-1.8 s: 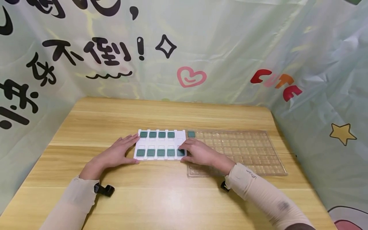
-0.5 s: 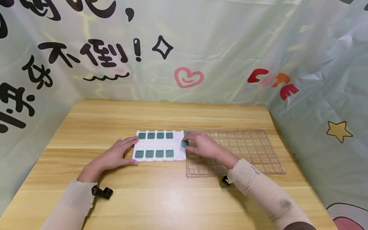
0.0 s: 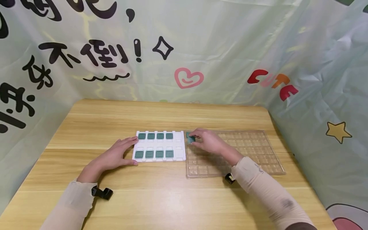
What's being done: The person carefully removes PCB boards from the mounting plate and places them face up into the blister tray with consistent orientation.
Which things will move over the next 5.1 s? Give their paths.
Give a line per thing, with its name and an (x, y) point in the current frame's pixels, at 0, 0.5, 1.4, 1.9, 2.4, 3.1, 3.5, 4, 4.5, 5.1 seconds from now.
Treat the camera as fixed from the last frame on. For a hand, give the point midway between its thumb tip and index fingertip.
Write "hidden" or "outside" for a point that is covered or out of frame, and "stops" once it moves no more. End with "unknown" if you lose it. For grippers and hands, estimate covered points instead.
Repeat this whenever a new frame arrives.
small green square PCB: (191, 140) (197, 135) (198, 135) (198, 135) (199, 136) (198, 135) (199, 136) hidden hidden hidden
right hand: (193, 141) (200, 136) (200, 135) (199, 135) (200, 136) (200, 136) (200, 135) (192, 133) (180, 134) (172, 135)

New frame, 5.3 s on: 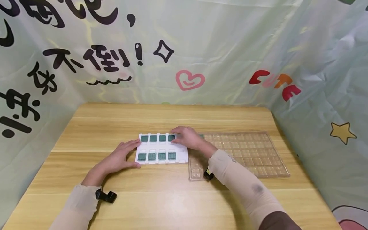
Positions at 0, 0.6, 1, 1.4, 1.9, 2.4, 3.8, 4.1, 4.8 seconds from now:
small green square PCB: (171, 138) (171, 138) (172, 138) (172, 139) (171, 138) (172, 136) (190, 140) (193, 142) (193, 145)
right hand: (173, 138) (172, 139) (172, 139) (172, 140) (172, 139) (173, 137) (191, 141) (194, 143) (193, 145)

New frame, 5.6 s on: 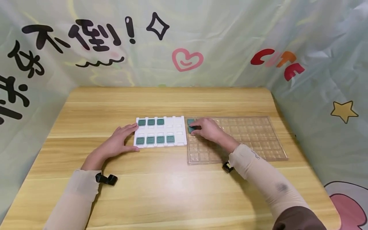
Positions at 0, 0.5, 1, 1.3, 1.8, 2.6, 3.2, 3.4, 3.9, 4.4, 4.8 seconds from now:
right hand: (193, 130) (193, 131) (193, 130) (192, 129) (187, 129) (175, 138) (171, 141) stops

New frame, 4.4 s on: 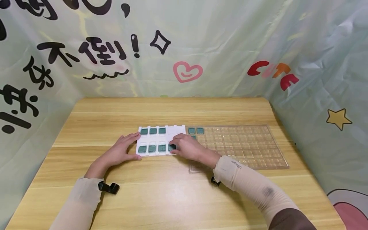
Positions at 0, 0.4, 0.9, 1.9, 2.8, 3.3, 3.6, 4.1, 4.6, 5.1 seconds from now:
small green square PCB: (171, 148) (172, 147) (175, 144) (188, 140) (200, 138) stops
right hand: (172, 149) (173, 148) (175, 145) (188, 142) (200, 138) stops

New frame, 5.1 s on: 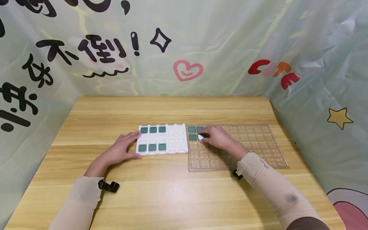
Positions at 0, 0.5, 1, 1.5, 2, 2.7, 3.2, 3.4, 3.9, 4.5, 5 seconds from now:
right hand: (202, 137) (202, 137) (202, 137) (198, 134) (184, 130) (171, 128) (165, 128) (163, 128) (160, 131) stops

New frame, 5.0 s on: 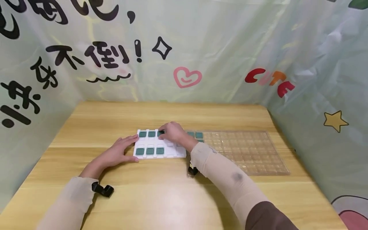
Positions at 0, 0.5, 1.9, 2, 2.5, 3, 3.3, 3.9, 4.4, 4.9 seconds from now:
small green square PCB: (160, 134) (161, 133) (171, 130) (172, 130) (179, 132) (185, 136) (188, 139) (193, 143) (193, 146) (193, 148)
right hand: (159, 134) (161, 135) (171, 131) (172, 131) (178, 133) (185, 137) (188, 139) (194, 144) (193, 148) (193, 150)

